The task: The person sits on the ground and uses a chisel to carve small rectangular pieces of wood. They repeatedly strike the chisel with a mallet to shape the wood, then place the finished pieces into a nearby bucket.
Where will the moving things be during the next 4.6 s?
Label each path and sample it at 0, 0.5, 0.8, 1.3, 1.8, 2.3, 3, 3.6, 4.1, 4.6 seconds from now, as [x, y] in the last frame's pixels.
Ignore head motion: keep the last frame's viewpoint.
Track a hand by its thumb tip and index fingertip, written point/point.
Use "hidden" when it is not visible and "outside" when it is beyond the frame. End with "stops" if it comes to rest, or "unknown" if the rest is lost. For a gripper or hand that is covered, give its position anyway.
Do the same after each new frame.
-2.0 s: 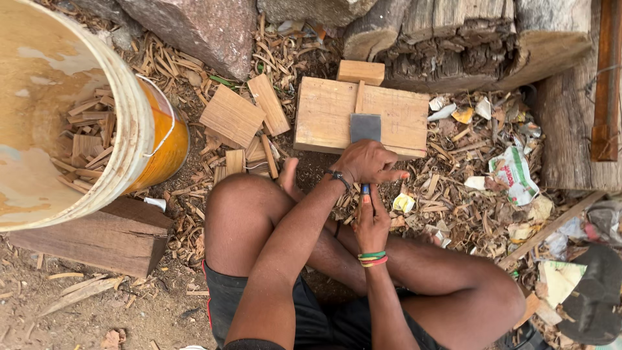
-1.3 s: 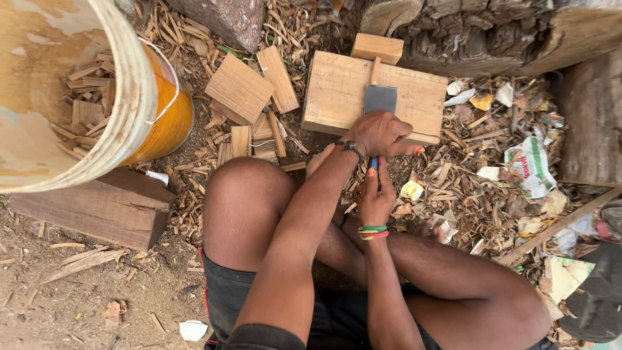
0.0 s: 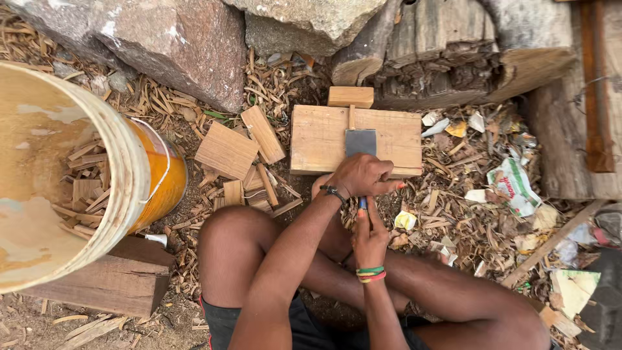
wide-bladed chisel with wooden handle: [362, 179] [358, 185] [356, 188] [358, 157] [405, 193] [432, 223] [445, 232] [453, 246] [436, 244] [442, 248]
left hand: [400, 186]/[380, 180] [397, 188]/[376, 180] [396, 196]/[373, 188] [397, 160]/[383, 147] [374, 212]/[364, 204] [347, 192]/[332, 189] [313, 161]/[313, 159] [322, 169]/[316, 161] [323, 169]/[314, 160] [321, 166]/[313, 157]
right hand: [360, 213]/[367, 197] [357, 215]/[363, 199] [354, 222]/[362, 203] [355, 182]/[365, 170] [398, 224]/[406, 207] [422, 264]/[434, 236] [432, 266]/[442, 243] [437, 276]/[451, 257] [424, 275]/[438, 252] [427, 280]/[442, 260]

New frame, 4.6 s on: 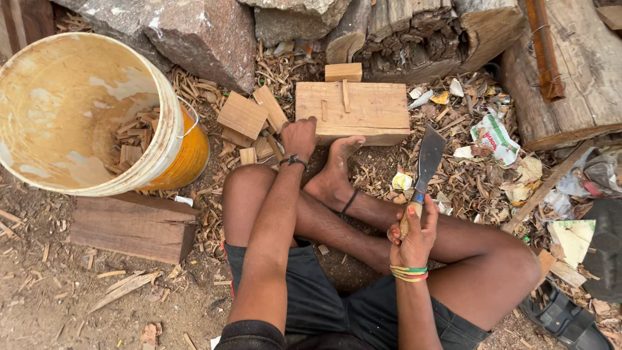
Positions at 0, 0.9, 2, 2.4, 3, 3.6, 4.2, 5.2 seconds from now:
wide-bladed chisel with wooden handle: [423, 181] [393, 174] [406, 183] [405, 185] [393, 179] stops
small wooden wedge offcut: hidden hidden hidden [256, 153] [345, 48] [331, 57] [344, 56] [337, 65]
left hand: [318, 135]/[311, 126] [303, 131]/[298, 127] [259, 155]/[244, 149] [250, 158]/[245, 150] [337, 49]/[336, 41] [321, 65]/[319, 57] [326, 62]/[332, 55] [308, 107]/[303, 88]
right hand: [411, 208]/[425, 195] [384, 201]/[397, 189] [396, 207]/[409, 194] [395, 207]/[406, 196] [383, 203]/[398, 190] [382, 202]/[394, 192] [378, 201]/[392, 192] [380, 206]/[395, 191]

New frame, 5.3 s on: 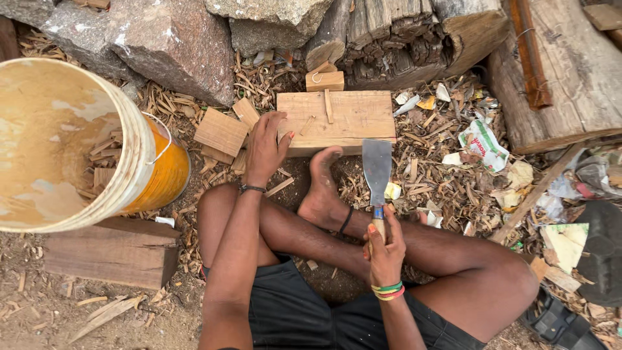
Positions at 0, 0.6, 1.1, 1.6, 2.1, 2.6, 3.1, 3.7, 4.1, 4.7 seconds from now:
wide-bladed chisel with wooden handle: [377, 194] [362, 184] [345, 168] [341, 161] [337, 149] [330, 135] [368, 153] [372, 171] stops
left hand: [290, 135]/[283, 112] [365, 164]/[365, 140] [376, 159]/[361, 161] [371, 149]/[354, 151] [366, 134]/[360, 134] [364, 116]/[358, 110] [355, 142]/[347, 124] [335, 158]/[333, 112] [333, 138]/[325, 114] [332, 130]/[316, 110]
right hand: [371, 226]/[383, 206] [358, 214]/[370, 196] [353, 198]/[356, 186] [342, 189]/[348, 175] [335, 175]/[342, 163] [329, 162]/[336, 150] [366, 177]/[373, 165] [366, 197]/[378, 180] stops

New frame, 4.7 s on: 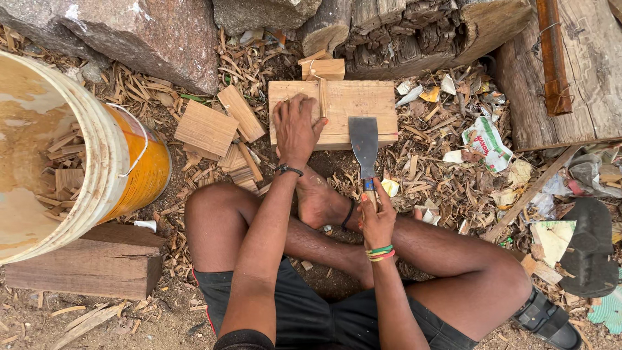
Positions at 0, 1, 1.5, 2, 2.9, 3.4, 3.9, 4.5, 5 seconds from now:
wide-bladed chisel with wooden handle: [366, 169] [350, 163] [344, 166] [337, 140] [357, 164] [354, 163] stops
left hand: [328, 122]/[312, 101] [380, 160]/[364, 158] [373, 155]/[361, 154] [364, 129]/[354, 132] [393, 165]/[373, 166] [387, 160]/[365, 162] [387, 157]/[366, 159] [384, 156]/[365, 160] [382, 153]/[361, 158]
right hand: [363, 197]/[375, 178] [361, 194]/[362, 178] [347, 198]/[354, 181] [337, 171]/[344, 154] [368, 195]/[367, 185] [366, 194]/[364, 186] [367, 192]/[365, 183] [368, 194]/[365, 181] [358, 195]/[358, 188]

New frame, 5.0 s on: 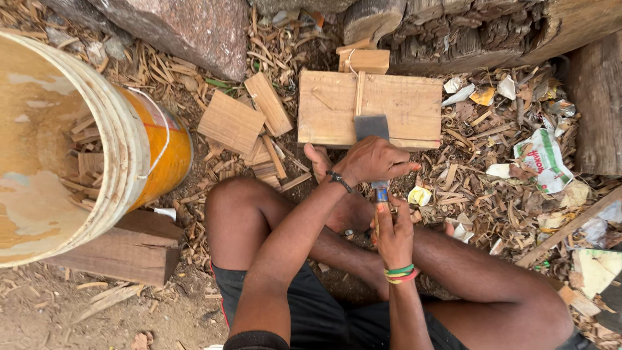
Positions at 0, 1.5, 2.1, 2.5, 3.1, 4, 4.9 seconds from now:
wide-bladed chisel with wooden handle: [378, 173] [373, 169] [370, 163] [367, 151] [367, 136] [405, 183] [385, 182]
thin wooden strip: [360, 94] [360, 94] [360, 94] [360, 94] [357, 96] [354, 98] [342, 97]
left hand: [416, 168]/[391, 168] [410, 167]/[386, 165] [409, 164]/[383, 163] [406, 150]/[381, 149] [407, 139]/[388, 132] [352, 132]/[351, 102] [350, 126]/[335, 87]
right hand: [382, 208]/[383, 199] [372, 202]/[377, 195] [371, 198]/[373, 191] [367, 183]/[370, 178] [364, 166]/[368, 163] [405, 210]/[408, 206] [382, 216]/[401, 194]

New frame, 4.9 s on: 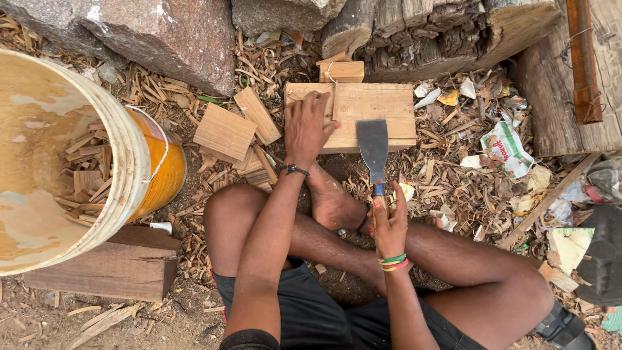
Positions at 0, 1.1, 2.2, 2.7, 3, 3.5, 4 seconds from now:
wide-bladed chisel with wooden handle: [376, 173] [355, 167] [349, 126] [386, 167] [386, 170] [385, 168] [363, 166]
left hand: [340, 126]/[323, 92] [385, 155]/[375, 156] [366, 120]/[364, 112] [338, 125]/[333, 103] [336, 123]/[325, 106] [341, 121]/[320, 93] [397, 169]/[380, 158]
right hand: [377, 204]/[392, 183] [362, 200]/[367, 182] [356, 157]/[360, 142] [384, 192]/[393, 176] [387, 196]/[395, 179] [386, 198]/[393, 179] [376, 199]/[376, 181]

